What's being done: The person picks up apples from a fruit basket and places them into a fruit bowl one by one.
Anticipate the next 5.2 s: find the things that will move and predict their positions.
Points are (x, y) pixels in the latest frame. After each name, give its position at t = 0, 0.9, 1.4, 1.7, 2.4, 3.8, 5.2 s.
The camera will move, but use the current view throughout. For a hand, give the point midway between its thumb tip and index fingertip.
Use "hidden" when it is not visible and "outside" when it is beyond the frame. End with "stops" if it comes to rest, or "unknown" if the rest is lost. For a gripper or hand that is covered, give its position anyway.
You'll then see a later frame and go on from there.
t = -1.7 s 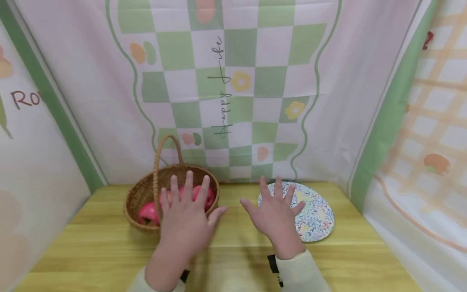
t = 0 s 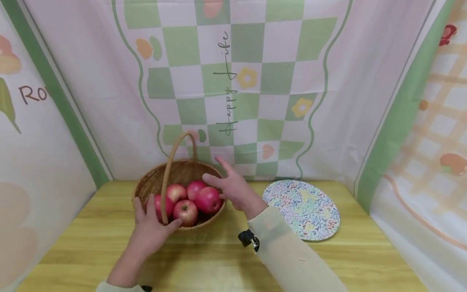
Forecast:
wicker basket with handle: (180, 195) (188, 198) stops
red apple: (209, 200) (214, 209) (212, 210) (211, 210) (211, 209) (216, 198) (266, 188)
right hand: (219, 165) (217, 195) (214, 203) (215, 207) (218, 208) (225, 196) (276, 189)

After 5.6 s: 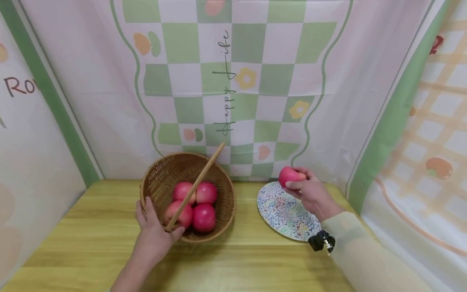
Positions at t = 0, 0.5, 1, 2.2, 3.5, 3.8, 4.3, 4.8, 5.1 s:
red apple: (290, 178) (285, 186) (276, 186) stops
right hand: (298, 177) (294, 182) (285, 182) unknown

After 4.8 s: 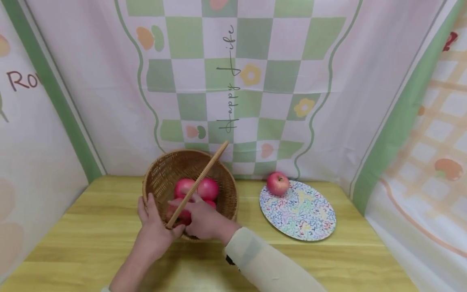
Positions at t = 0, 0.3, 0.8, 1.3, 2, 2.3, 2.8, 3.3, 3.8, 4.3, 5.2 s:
red apple: (180, 211) (179, 210) (178, 209) (179, 209) (181, 213) (182, 214) (185, 212) (192, 200) (196, 198) (206, 195) (291, 194)
right hand: (188, 216) (186, 217) (182, 217) (180, 217) (180, 215) (180, 214) (183, 213) (195, 197) (198, 193) (213, 186) (298, 186)

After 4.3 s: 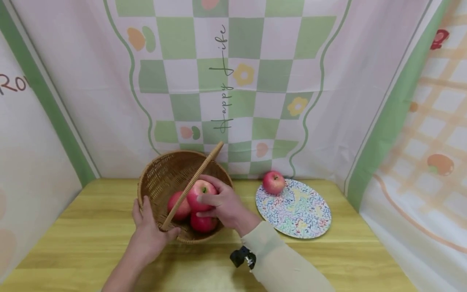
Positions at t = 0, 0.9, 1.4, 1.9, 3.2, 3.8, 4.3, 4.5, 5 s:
red apple: (201, 195) (286, 192) (315, 191) (307, 188) (303, 185) stops
right hand: (208, 186) (293, 184) (322, 183) (314, 181) (322, 182) (332, 173) (318, 161) (309, 158) (254, 178)

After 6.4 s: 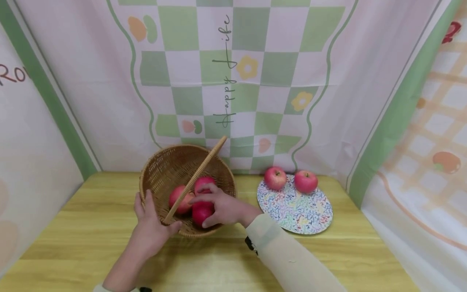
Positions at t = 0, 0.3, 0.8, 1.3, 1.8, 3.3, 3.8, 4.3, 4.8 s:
red apple: (203, 213) (201, 215) (199, 217) (198, 219) (198, 220) (209, 194) (237, 177) (278, 179) (290, 194)
right hand: (206, 215) (207, 219) (206, 221) (205, 222) (204, 221) (215, 186) (247, 172) (286, 174) (296, 189)

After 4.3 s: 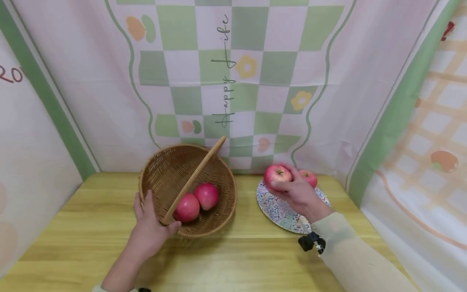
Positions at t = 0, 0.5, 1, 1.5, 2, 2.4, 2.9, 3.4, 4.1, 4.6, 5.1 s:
red apple: (277, 178) (289, 193) (281, 199) (275, 198) stops
right hand: (285, 174) (296, 189) (287, 197) (288, 195) (287, 195) (288, 196) (292, 169) (255, 176) (215, 192) (211, 196) (209, 200)

